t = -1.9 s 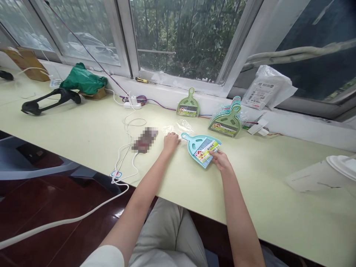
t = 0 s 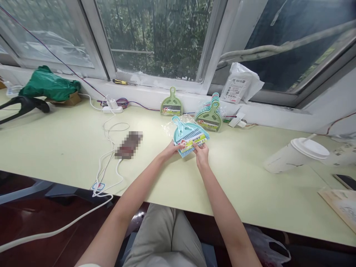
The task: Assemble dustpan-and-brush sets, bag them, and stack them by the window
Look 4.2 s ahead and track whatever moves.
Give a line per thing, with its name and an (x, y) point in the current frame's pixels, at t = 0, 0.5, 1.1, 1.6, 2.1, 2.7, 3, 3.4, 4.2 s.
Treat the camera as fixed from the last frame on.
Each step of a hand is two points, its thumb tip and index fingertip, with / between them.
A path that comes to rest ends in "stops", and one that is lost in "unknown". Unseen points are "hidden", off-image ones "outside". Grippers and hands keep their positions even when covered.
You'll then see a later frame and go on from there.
blue dustpan-and-brush set: (189, 136) (191, 134) (194, 132) (193, 136) (192, 136) (192, 136) (180, 132) (182, 138) (194, 134)
clear plastic bag: (181, 126) (184, 126) (192, 128) (192, 133) (192, 136) (192, 137) (182, 134) (183, 139) (194, 133)
left hand: (186, 146)/(186, 139) (190, 146)/(190, 141) (189, 144)/(187, 140) (191, 146)/(187, 141) (188, 146)/(184, 139) (187, 145)/(183, 140) (176, 140)/(174, 135) (175, 140)/(177, 140) (187, 153)/(178, 128)
right hand: (193, 142)/(197, 140) (195, 141)/(199, 138) (197, 141)/(201, 138) (196, 142)/(200, 141) (196, 142)/(198, 140) (195, 141)/(196, 142) (202, 145)/(203, 138) (198, 144)/(196, 144) (201, 144)/(204, 140)

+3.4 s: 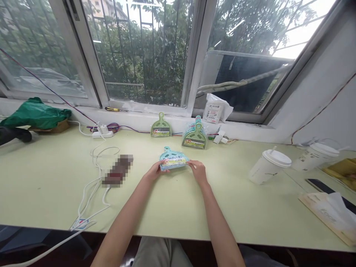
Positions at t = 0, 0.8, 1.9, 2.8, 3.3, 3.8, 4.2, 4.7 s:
blue dustpan-and-brush set: (173, 159) (183, 154) (196, 135) (195, 139) stops
clear plastic bag: (174, 159) (183, 153) (196, 134) (195, 138) stops
green dustpan: (161, 127) (161, 127) (161, 127) (161, 127) (162, 127) (157, 137) (164, 147) (168, 149)
green hand brush with gray bristles: (161, 128) (161, 128) (161, 128) (161, 128) (162, 129) (158, 139) (165, 149) (169, 151)
colorful paper label card: (161, 132) (161, 132) (161, 132) (161, 132) (162, 133) (158, 144) (167, 156) (171, 157)
clear plastic bag: (161, 125) (161, 125) (161, 125) (161, 125) (161, 126) (158, 135) (165, 146) (169, 147)
left hand: (166, 161)/(169, 160) (178, 173)/(168, 149) (184, 145)/(182, 138) (165, 149)/(165, 143) (158, 132)/(153, 131) (154, 141)/(153, 141) (165, 159)/(163, 155) (168, 160)/(166, 155)
right hand: (188, 163)/(186, 163) (192, 163)/(194, 158) (201, 146)/(208, 138) (181, 171)/(178, 175) (180, 170)/(178, 173) (180, 168)/(175, 171) (174, 160)/(170, 158) (177, 158)/(178, 163)

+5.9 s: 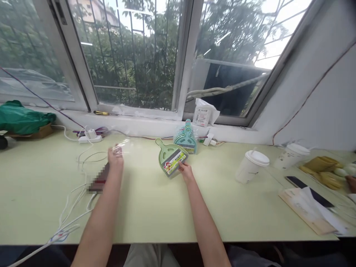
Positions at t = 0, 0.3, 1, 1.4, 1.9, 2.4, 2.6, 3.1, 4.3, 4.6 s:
green dustpan: (171, 156) (171, 157) (159, 157) (174, 161) (168, 165) (162, 168) (163, 153) (151, 174) (168, 179) (168, 177)
green hand brush with gray bristles: (172, 157) (171, 158) (161, 160) (167, 172) (166, 171) (166, 172) (168, 172) (197, 182) (171, 180) (171, 179)
colorful paper label card: (175, 162) (174, 163) (199, 157) (216, 166) stops
left hand: (112, 149)/(116, 146) (123, 145)/(100, 148) (150, 154)/(153, 155) (164, 160)/(166, 154) (166, 160)/(171, 155) (159, 165)/(165, 154) (156, 157)/(159, 148) (144, 165)/(141, 166) (159, 168)/(159, 157) (161, 169)/(162, 171)
right hand: (178, 162)/(179, 162) (177, 161)/(178, 161) (201, 159)/(197, 161) (170, 161)/(170, 158) (172, 159)/(173, 160) (169, 160)/(170, 161) (171, 159)/(172, 160) (194, 173)/(198, 173) (165, 170)/(168, 170) (164, 170)/(167, 171)

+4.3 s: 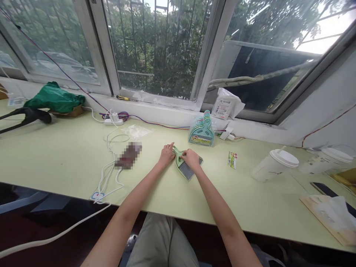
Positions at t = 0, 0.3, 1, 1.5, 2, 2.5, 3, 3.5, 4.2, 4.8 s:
green dustpan: (183, 165) (183, 163) (184, 149) (176, 146) (178, 148) (178, 146) (183, 147) (183, 146) (187, 152) (181, 147)
green hand brush with gray bristles: (186, 166) (186, 165) (185, 152) (176, 149) (179, 150) (179, 147) (184, 148) (184, 148) (187, 153) (182, 148)
colorful paper label card: (232, 159) (232, 159) (232, 159) (215, 169) (204, 148) (181, 150) (186, 152) (186, 151) (189, 155) (184, 152)
clear plastic bag: (137, 132) (137, 132) (137, 132) (137, 132) (137, 132) (137, 132) (137, 132) (155, 138) (157, 140) (170, 134)
left hand: (175, 154)/(175, 144) (176, 155)/(177, 157) (180, 149)/(179, 148) (169, 145)/(169, 147) (173, 146)/(173, 147) (176, 152)/(173, 145) (168, 140)/(170, 141) (159, 142)/(160, 140) (158, 149)/(161, 147) (167, 141)/(157, 132)
right hand: (181, 156)/(182, 156) (180, 156)/(182, 157) (222, 147)/(222, 145) (221, 169)/(215, 164) (205, 148)/(205, 148) (183, 152)/(191, 146) (187, 153)/(190, 151) (187, 152)/(190, 150) (191, 155)/(194, 155) (186, 152)/(188, 152)

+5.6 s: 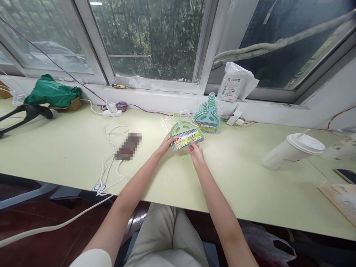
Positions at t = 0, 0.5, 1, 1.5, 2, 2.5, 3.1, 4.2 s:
green dustpan: (184, 133) (191, 131) (190, 131) (190, 132) (190, 131) (188, 132) (180, 131) (192, 133)
clear plastic bag: (175, 125) (184, 126) (188, 129) (191, 133) (191, 134) (189, 134) (179, 130) (192, 132)
left hand: (178, 137)/(177, 132) (185, 141)/(187, 137) (183, 138)/(183, 133) (184, 139)/(184, 135) (185, 142)/(182, 135) (183, 141)/(180, 135) (172, 138)/(174, 135) (182, 141)/(183, 141)
right hand: (189, 140)/(191, 140) (194, 139)/(195, 140) (193, 139)/(195, 140) (195, 139)/(196, 138) (193, 139)/(195, 137) (193, 139)/(194, 138) (196, 142)/(195, 136) (201, 143)/(204, 139)

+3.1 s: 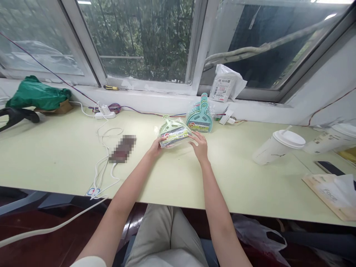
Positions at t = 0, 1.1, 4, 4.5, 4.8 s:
green dustpan: (174, 132) (186, 133) (199, 122) (199, 125) (198, 129)
green hand brush with gray bristles: (175, 133) (186, 135) (199, 126) (198, 128) (199, 132)
colorful paper label card: (175, 137) (186, 140) (198, 132) (197, 133) (199, 137)
clear plastic bag: (174, 131) (186, 133) (199, 121) (198, 123) (198, 127)
left hand: (167, 139)/(169, 136) (177, 142)/(178, 142) unknown
right hand: (190, 142)/(189, 136) (195, 143)/(198, 139) (213, 138)/(218, 137) (209, 133)/(211, 135) (214, 133)/(213, 136)

